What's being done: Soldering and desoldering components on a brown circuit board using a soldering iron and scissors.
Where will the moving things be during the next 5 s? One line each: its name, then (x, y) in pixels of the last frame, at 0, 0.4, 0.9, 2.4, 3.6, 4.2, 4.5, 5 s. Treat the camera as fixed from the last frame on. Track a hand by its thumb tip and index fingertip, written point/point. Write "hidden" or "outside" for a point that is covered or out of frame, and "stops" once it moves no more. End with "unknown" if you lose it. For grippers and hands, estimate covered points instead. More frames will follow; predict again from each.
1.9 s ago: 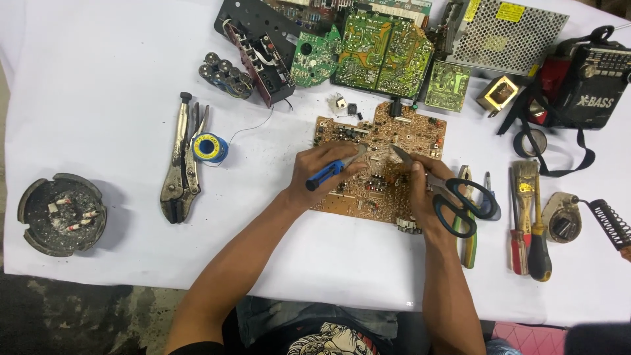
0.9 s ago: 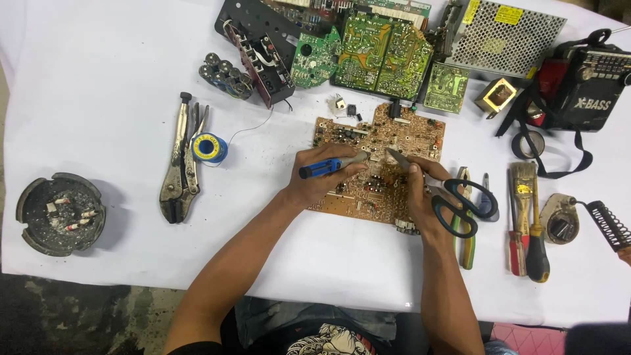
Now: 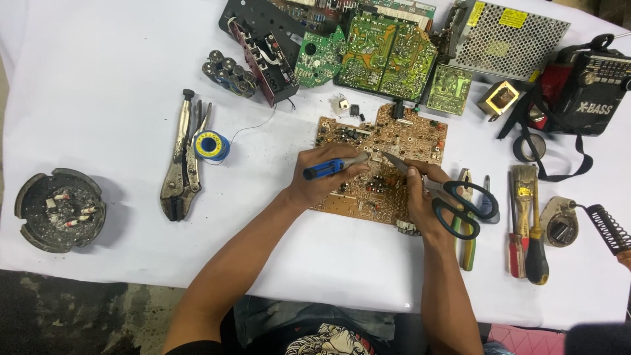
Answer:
left hand: (368, 166)/(360, 154) (368, 167)/(359, 155) (367, 165)/(358, 155) (365, 162)/(355, 151) (372, 168)/(364, 155) (392, 161)/(383, 148) stops
right hand: (415, 167)/(406, 160) (418, 163)/(410, 157) (419, 163)/(411, 155) (416, 162)/(409, 155) (416, 163)/(408, 157) (426, 162)/(419, 156) stops

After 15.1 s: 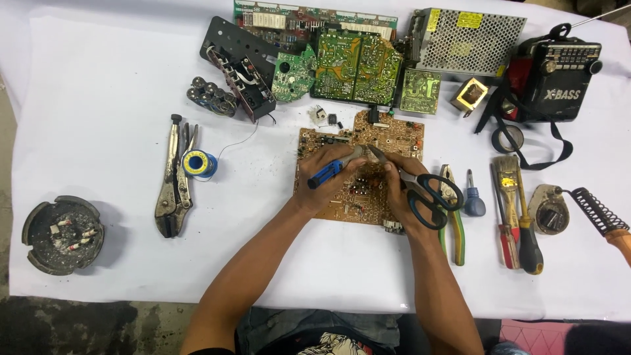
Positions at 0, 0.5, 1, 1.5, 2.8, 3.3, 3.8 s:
left hand: (361, 158)/(353, 149) (362, 156)/(355, 145) (362, 156)/(355, 145) (359, 155)/(352, 147) (347, 155)/(338, 152) (343, 161)/(332, 156) (339, 163)/(327, 160)
right hand: (392, 160)/(388, 153) (393, 164)/(387, 156) (390, 163)/(387, 157) (391, 163)/(386, 157) (377, 171)/(372, 165) (371, 171)/(367, 163) (366, 177)/(363, 171)

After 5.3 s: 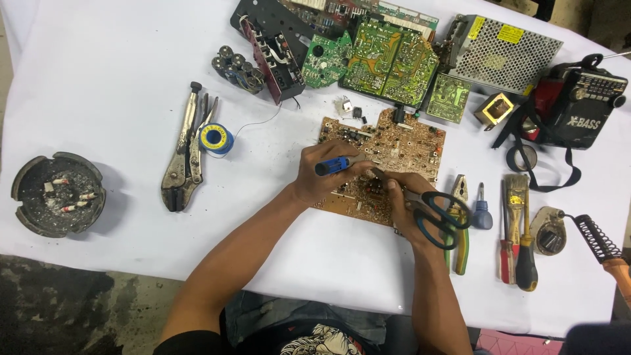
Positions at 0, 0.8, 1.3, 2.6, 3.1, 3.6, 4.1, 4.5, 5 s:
right hand: (392, 179)/(386, 172) (389, 178)/(385, 170) (412, 172)/(405, 166) (416, 165)/(407, 160) (415, 164)/(406, 159) (419, 166)/(409, 161) (420, 167)/(410, 162) (418, 166)/(409, 161) (421, 165)/(413, 157)

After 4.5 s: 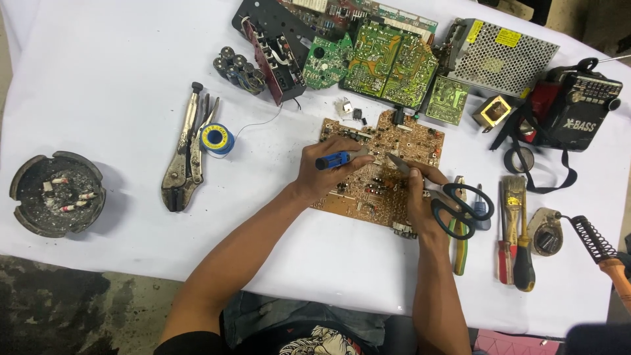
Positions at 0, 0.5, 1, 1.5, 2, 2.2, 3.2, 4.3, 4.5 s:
left hand: (372, 160)/(362, 150) (373, 160)/(365, 149) (373, 160)/(365, 148) (373, 160)/(368, 146) (374, 163)/(368, 147) (374, 163)/(368, 148) (371, 158)/(363, 144) (384, 172)/(379, 159) (395, 175)/(392, 162)

